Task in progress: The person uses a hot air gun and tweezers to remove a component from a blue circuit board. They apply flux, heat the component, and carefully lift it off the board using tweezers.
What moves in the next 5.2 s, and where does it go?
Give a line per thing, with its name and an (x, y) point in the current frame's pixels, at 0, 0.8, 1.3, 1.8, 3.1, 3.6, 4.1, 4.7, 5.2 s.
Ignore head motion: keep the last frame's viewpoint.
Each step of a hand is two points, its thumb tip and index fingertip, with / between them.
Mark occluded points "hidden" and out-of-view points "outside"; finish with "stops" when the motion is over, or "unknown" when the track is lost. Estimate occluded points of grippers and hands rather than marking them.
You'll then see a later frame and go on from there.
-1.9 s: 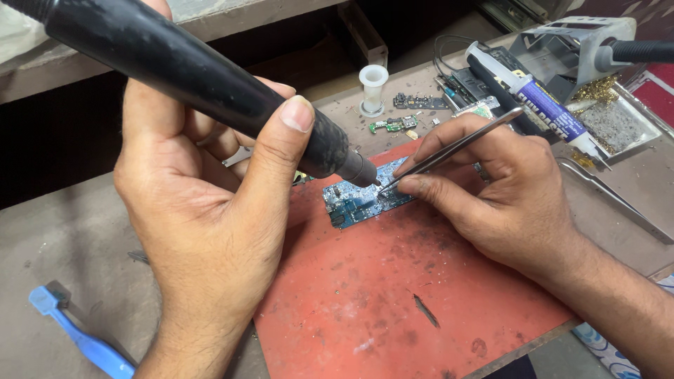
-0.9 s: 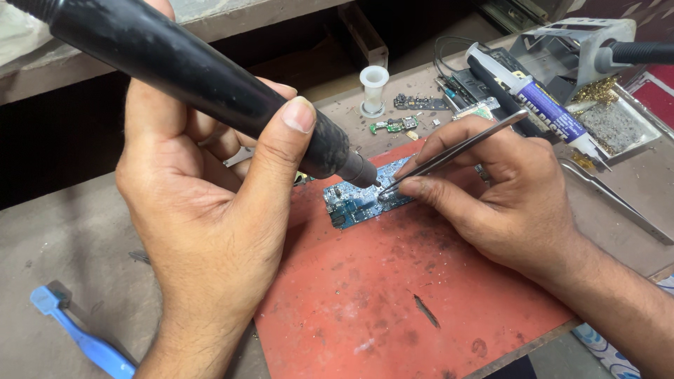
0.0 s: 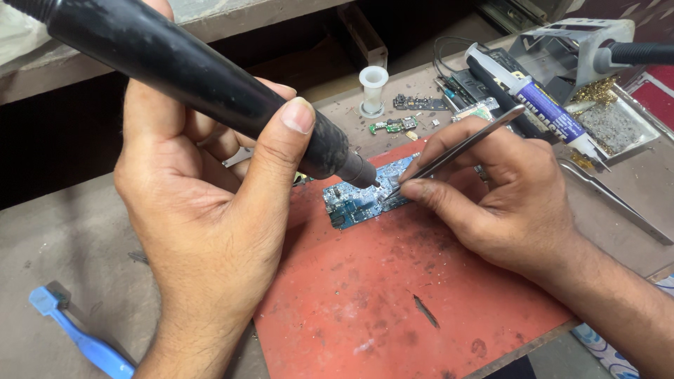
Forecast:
left hand: (294, 109)/(182, 10) (297, 102)/(177, 0) (299, 104)/(185, 1) (296, 108)/(188, 12) (288, 100)/(177, 7) (292, 98)/(170, 2) (292, 100)/outside stops

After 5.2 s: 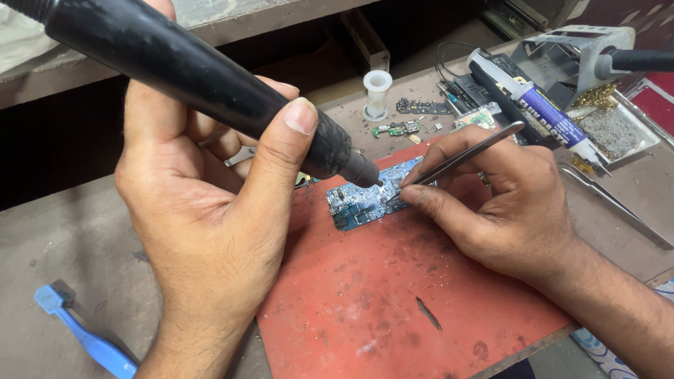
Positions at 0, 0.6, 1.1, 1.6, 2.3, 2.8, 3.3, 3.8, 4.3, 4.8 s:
black hot air gun: (206, 83) (205, 84) (206, 84) (206, 86) (206, 85) (208, 87) (235, 94) (191, 77) stops
left hand: (298, 106)/(173, 2) (298, 106)/(178, 5) (297, 104)/(182, 3) (300, 107)/(179, 2) (299, 104)/(177, 0) (300, 107)/(176, 6) (316, 112)/(204, 9) (290, 101)/outside stops
right hand: (414, 189)/(426, 172) (414, 189)/(427, 171) (408, 193)/(421, 177) (412, 195)/(425, 176) (412, 193)/(424, 175) (416, 187)/(430, 167) (419, 181)/(432, 162) (410, 196)/(428, 176) (408, 198)/(416, 183) (413, 199)/(429, 178)

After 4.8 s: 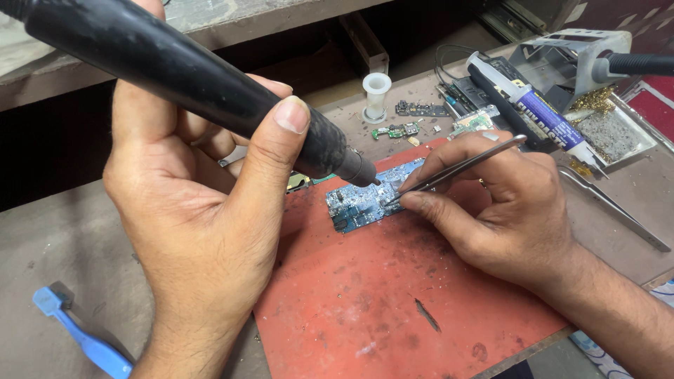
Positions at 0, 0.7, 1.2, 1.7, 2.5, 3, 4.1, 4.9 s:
black hot air gun: (195, 79) (196, 80) (197, 81) (232, 92) (249, 101) (244, 99) (254, 109) (240, 96)
left hand: (290, 103)/(176, 6) (290, 101)/outside (292, 103)/(175, 1) (311, 119)/(210, 16) (322, 123)/(236, 27) (320, 127)/(275, 83) (322, 128)/(271, 78) (315, 121)/(268, 78)
right hand: (412, 200)/(429, 180) (410, 198)/(423, 179) (411, 194)/(423, 176) (413, 190)/(425, 170) (412, 191)/(422, 172) (411, 192)/(422, 169) (409, 186)/(424, 166) (410, 186)/(422, 168)

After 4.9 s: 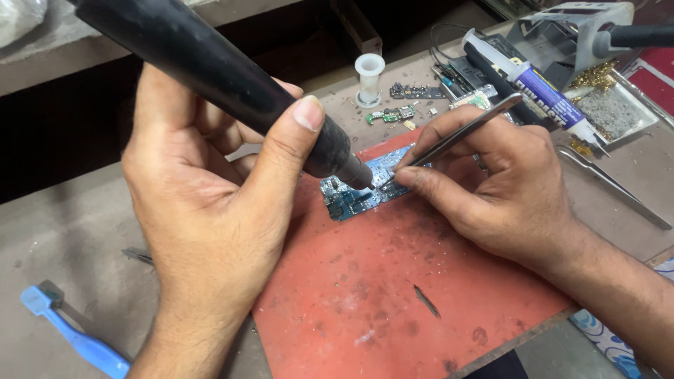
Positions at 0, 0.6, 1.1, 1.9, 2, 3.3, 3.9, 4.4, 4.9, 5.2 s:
metal tweezers: (451, 140) (453, 135) (452, 136) (453, 138) (454, 138) (453, 132) (453, 128) stops
left hand: (306, 102)/(254, 57) (312, 101)/(258, 54) (310, 103)/(263, 64) (321, 100)/(270, 52) (317, 102)/(271, 65) (315, 103)/(266, 67) (313, 101)/(267, 63) (312, 104)/(265, 66) (313, 98)/(266, 62) (308, 102)/(259, 60)

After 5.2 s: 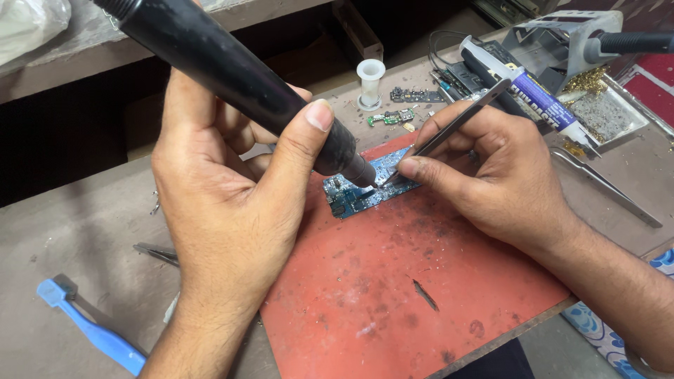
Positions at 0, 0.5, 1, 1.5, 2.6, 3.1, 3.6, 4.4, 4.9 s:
left hand: (314, 107)/(271, 69) (320, 108)/(277, 68) (322, 98)/(273, 56) (318, 107)/(271, 68) (324, 113)/(277, 68) (321, 115)/(274, 71) (319, 114)/(271, 67) (323, 113)/(271, 67) (319, 110)/(262, 50)

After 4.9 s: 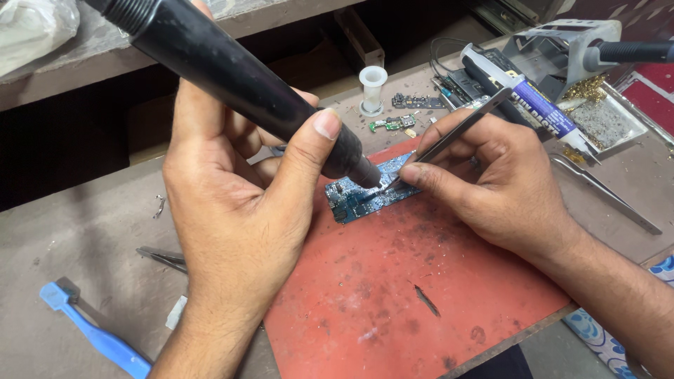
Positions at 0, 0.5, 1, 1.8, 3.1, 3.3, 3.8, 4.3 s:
left hand: (322, 115)/(266, 56) (323, 117)/(272, 69) (330, 117)/(279, 62) (322, 119)/(280, 80) (326, 122)/(283, 78) (329, 106)/(280, 59) (327, 118)/(274, 62) (327, 121)/(267, 56)

